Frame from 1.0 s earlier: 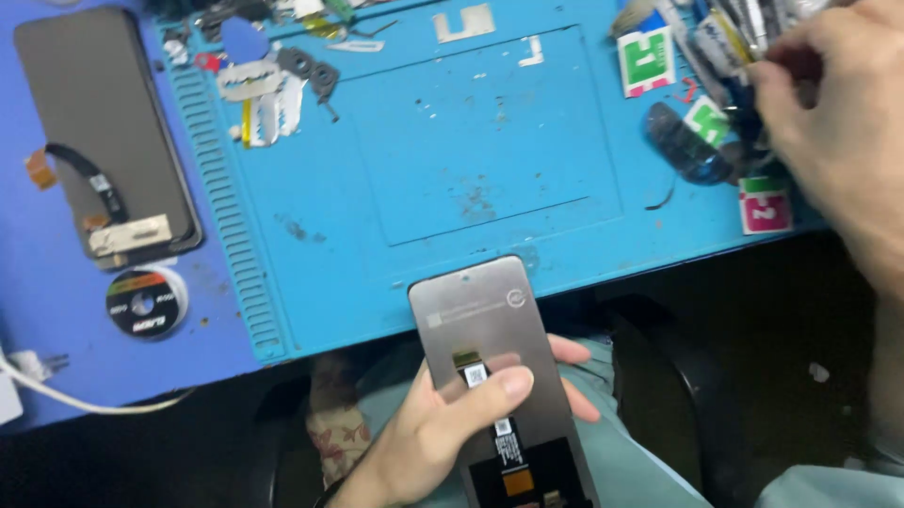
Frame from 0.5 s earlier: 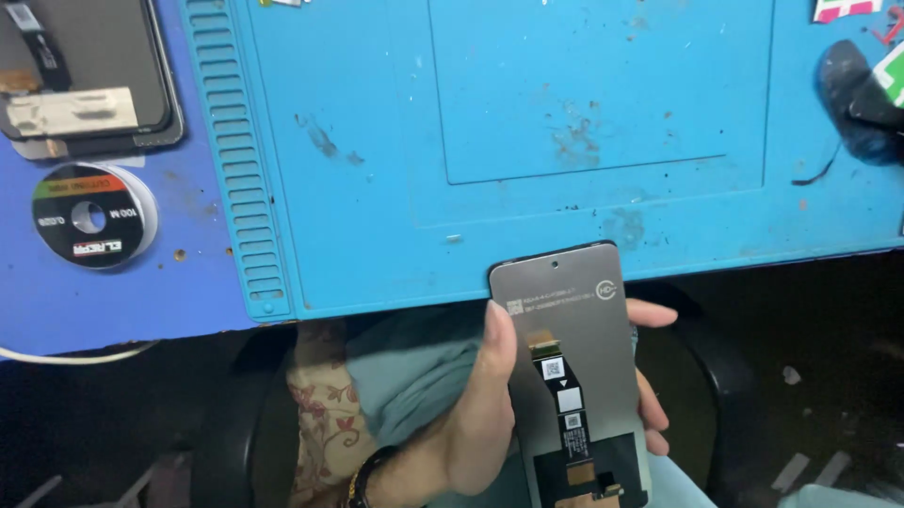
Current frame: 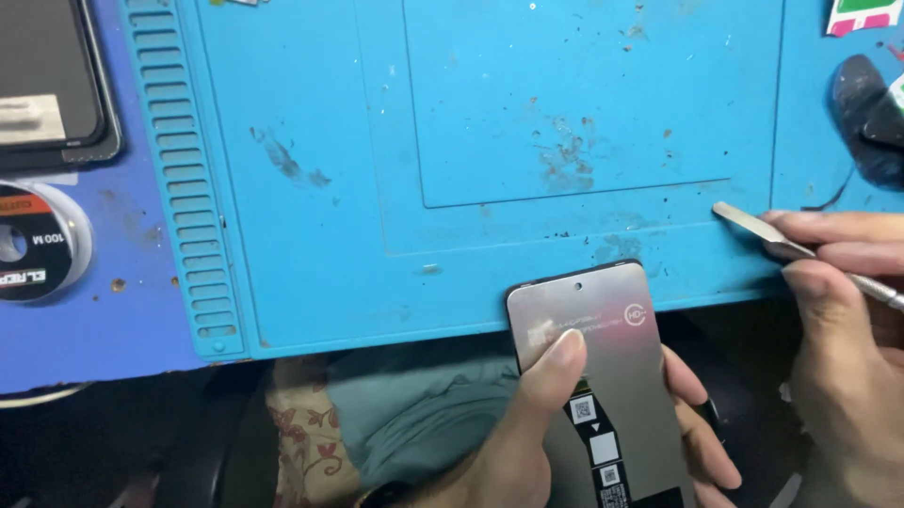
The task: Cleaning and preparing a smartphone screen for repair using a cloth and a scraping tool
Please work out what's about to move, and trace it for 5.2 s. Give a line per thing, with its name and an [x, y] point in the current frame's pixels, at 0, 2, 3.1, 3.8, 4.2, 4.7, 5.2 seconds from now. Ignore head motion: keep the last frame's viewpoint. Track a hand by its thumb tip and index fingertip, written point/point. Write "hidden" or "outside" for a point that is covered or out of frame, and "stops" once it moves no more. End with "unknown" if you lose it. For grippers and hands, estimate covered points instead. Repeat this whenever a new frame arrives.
smartphone display panel with QR-labeled flex cable: [605, 423] [620, 406] [579, 389] [582, 393] stops
metal scraping blade tool: [805, 254] [777, 294] [747, 276] [747, 261] [747, 263] [756, 261] [722, 261]
left hand: [575, 327]/[696, 399] [618, 310]/[712, 387] [541, 296]/[519, 268] [559, 296]/[639, 311] [558, 300]/[646, 332] [557, 291]/[644, 320] [558, 291]/[638, 335]
right hand: [825, 252]/[829, 256] [801, 281]/[785, 283] [764, 255]/[727, 250] [771, 239]/[744, 241] [763, 245]/[731, 243] [776, 242]/[757, 246] [733, 239]/[717, 246]

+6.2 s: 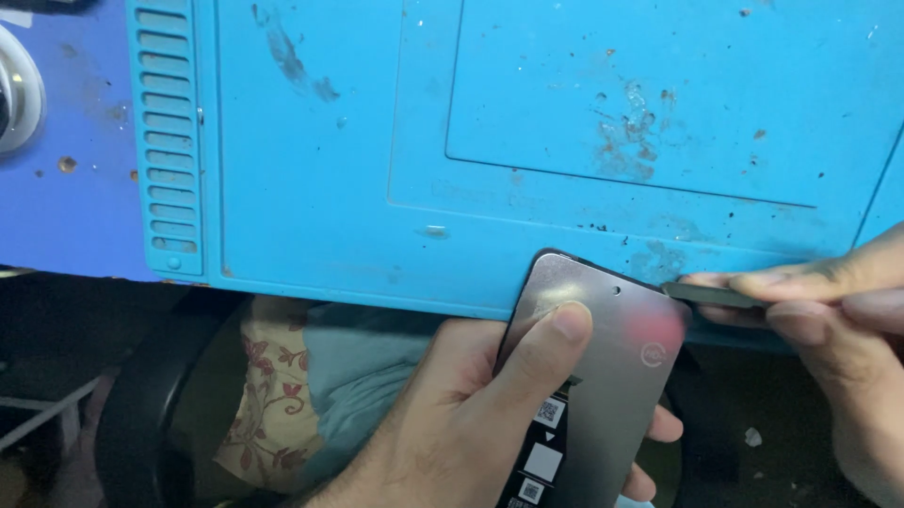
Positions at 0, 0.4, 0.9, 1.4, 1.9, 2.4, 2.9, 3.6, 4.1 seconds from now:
metal scraping blade tool: [768, 305] [757, 298] [758, 299] [765, 299] [760, 289] [762, 292] [765, 291] [746, 268] [745, 268]
left hand: [582, 294]/[658, 365] [571, 295]/[639, 326] [577, 299]/[648, 327] [580, 298]/[647, 327] [573, 301]/[647, 328] [576, 303]/[648, 327] [579, 299]/[644, 330] [570, 304]/[643, 325] [578, 299]/[652, 343]
right hand: [781, 287]/[745, 281] [765, 279]/[745, 286] [772, 275]/[737, 271] [784, 273]/[758, 276] [791, 273]/[781, 278] [781, 270]/[740, 266] [791, 278]/[768, 280] [758, 245]/[753, 262] [749, 233]/[733, 252]

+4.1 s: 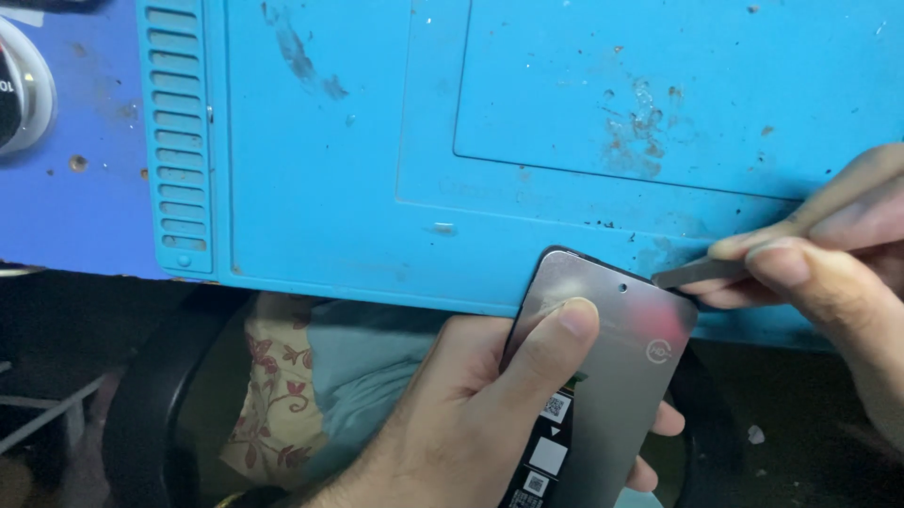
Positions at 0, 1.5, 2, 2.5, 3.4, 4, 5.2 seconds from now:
metal scraping blade tool: [753, 264] [756, 271] [757, 269] [759, 278] [788, 295] [781, 287] [786, 283]
left hand: [587, 294]/[659, 338] [576, 302]/[653, 312] [582, 295]/[656, 320] [579, 300]/[661, 329] [585, 299]/[665, 338] [590, 294]/[673, 336] [591, 295]/[670, 370]
right hand: [757, 228]/[740, 248] [761, 237]/[746, 239] [761, 240]/[755, 243] [751, 258]/[737, 245] [789, 272]/[764, 260] [782, 260]/[770, 270] [796, 253]/[768, 258]

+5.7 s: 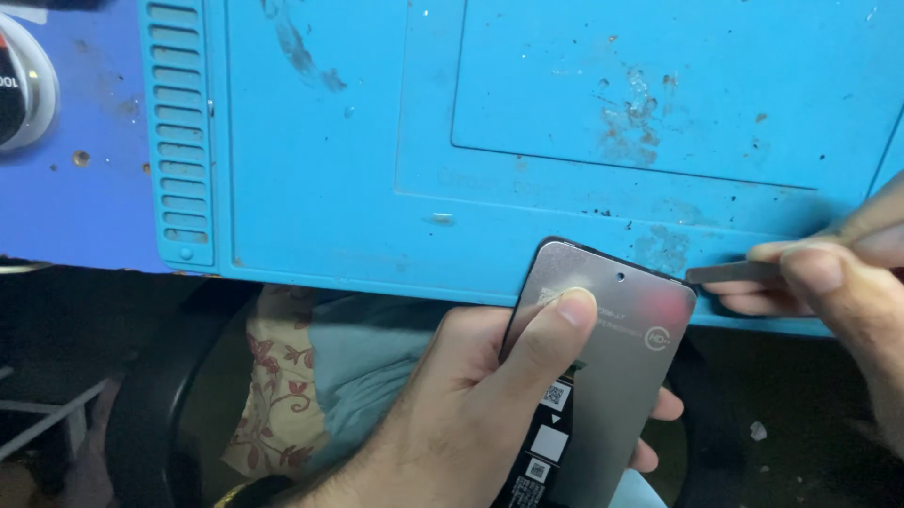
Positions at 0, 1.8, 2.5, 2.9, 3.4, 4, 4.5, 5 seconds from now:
smartphone display panel with QR-labeled flex cable: [578, 399] [593, 434] [634, 443] [639, 444] [643, 447] [639, 442] stops
metal scraping blade tool: [784, 268] hidden [827, 357] [816, 352] [820, 339] [830, 331] [814, 324] [804, 309]
left hand: [588, 284]/[667, 348] [626, 314]/[727, 322] [623, 371]/[619, 425] [644, 358]/[665, 379] [675, 344]/[735, 353] [676, 343]/[724, 357] [666, 342]/[705, 359] [671, 336]/[736, 373]

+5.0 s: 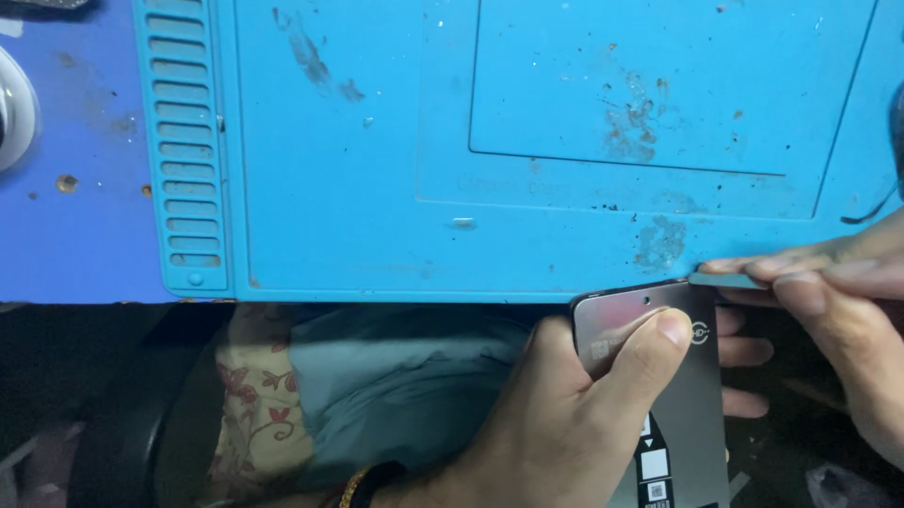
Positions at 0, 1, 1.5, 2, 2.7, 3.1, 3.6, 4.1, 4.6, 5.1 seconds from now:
metal scraping blade tool: [773, 284] [789, 289] [787, 291] [785, 294] [779, 298] [765, 300] [760, 299] stops
left hand: [682, 318]/[737, 345] [690, 311]/[744, 335] [687, 309]/[735, 339] [689, 319]/[740, 342] [681, 323]/[712, 350] [673, 317]/[650, 376] [674, 312]/[683, 376] [666, 312]/[618, 380] [674, 312]/[649, 389] [674, 312]/[689, 362]
right hand: [792, 274]/[748, 280] [824, 293]/[839, 276] unknown

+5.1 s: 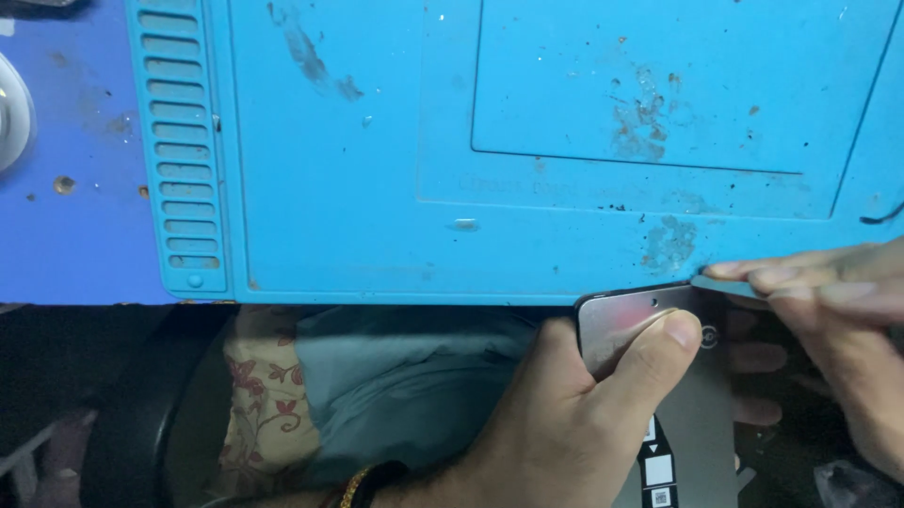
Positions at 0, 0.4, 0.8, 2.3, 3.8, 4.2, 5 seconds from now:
smartphone display panel with QR-labeled flex cable: [665, 425] [663, 423] [660, 422] [657, 419] [640, 414] [639, 415] [646, 416]
metal scraping blade tool: [773, 295] [764, 295] [765, 301] [760, 293] [706, 295] [732, 304] [715, 299]
left hand: [687, 316]/[701, 366] [685, 316]/[691, 372] [684, 320]/[667, 391] [680, 322]/[613, 383] [695, 302]/[756, 342] [703, 312]/[746, 387] [700, 308]/[750, 361]
right hand: [801, 284]/[776, 291] [782, 286]/[751, 288] [792, 296]/[765, 297] [773, 274]/[758, 293] [733, 298]/[700, 306] [765, 294]/[744, 302] [738, 286]/[719, 299]

